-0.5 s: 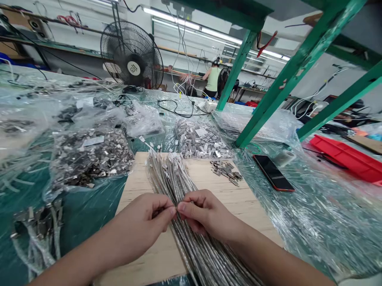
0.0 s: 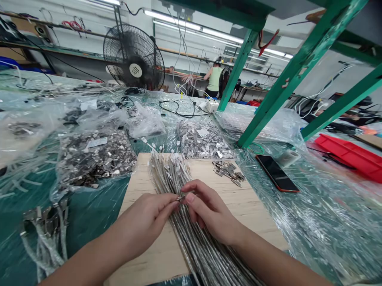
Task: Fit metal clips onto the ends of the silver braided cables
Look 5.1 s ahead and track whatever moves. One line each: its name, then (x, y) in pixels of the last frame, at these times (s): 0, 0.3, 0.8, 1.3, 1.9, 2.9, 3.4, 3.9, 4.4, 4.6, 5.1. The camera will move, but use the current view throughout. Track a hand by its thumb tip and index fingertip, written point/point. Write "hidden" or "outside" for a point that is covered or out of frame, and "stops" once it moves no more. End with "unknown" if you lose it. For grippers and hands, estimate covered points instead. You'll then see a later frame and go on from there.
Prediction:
silver braided cable: (179, 199) (179, 202) (179, 203) (179, 203) (180, 206) (176, 203) outside (57, 267) hidden hidden hidden
small metal clip: (183, 196) (182, 200) (182, 201) (182, 202) hidden (180, 203) (175, 182) hidden hidden hidden hidden
silver braided cable: hidden hidden hidden hidden hidden hidden hidden hidden hidden (177, 214) (154, 207)
left hand: (180, 203)/(181, 216) (183, 203)/(175, 228) (182, 202)/(180, 215) (182, 202)/(180, 220) (181, 208)/(172, 223) (179, 204)/(174, 223) (163, 192)/(156, 212) (70, 221)/(46, 241) (178, 204)/(168, 220) (192, 195)/(176, 205) (156, 148)/(162, 147)
right hand: (187, 193)/(184, 198) (185, 193)/(185, 205) (185, 194)/(185, 206) (182, 197)/(184, 204) (184, 204)/(185, 215) (184, 195)/(184, 211) (183, 194)/(184, 205) (188, 188)/(188, 199) stops

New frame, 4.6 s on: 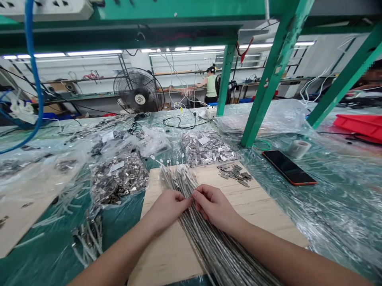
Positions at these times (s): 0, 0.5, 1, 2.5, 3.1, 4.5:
silver braided cable: (186, 218) (166, 214) (163, 232) (166, 261) (153, 260) (157, 270)
left hand: (197, 200)/(184, 211) (161, 164)/(166, 162) (167, 184)/(175, 179) (184, 210)/(188, 210) (183, 210)/(188, 221) (182, 219)/(186, 222)
right hand: (193, 192)/(195, 202) (192, 192)/(195, 202) (191, 193)/(195, 204) (189, 199)/(191, 205) (184, 212)/(187, 211) (185, 216)/(191, 213)

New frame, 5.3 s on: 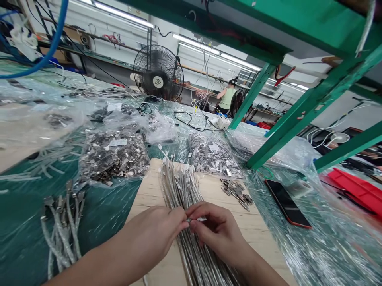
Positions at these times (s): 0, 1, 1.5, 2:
silver braided cable: (145, 280) (191, 213) (185, 196) (184, 196)
left hand: (185, 221)/(178, 230) (188, 214)/(179, 228) (187, 198)/(184, 199) (187, 201)/(183, 214)
right hand: (192, 223)/(190, 222) (198, 209)/(199, 203) (244, 196)/(241, 197) (240, 197)/(240, 200)

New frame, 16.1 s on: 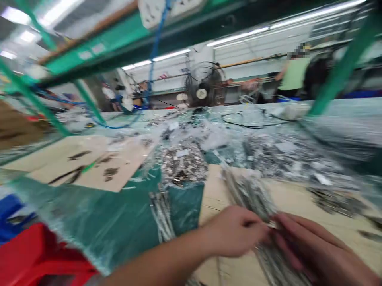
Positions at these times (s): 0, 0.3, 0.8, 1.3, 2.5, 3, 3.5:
silver braided cable: (218, 269) (229, 268) (237, 265) (273, 224) hidden hidden (266, 221)
left hand: (269, 235)/(272, 251) (275, 226)/(271, 246) (280, 224)/(273, 245) (278, 224)/(267, 243) unknown

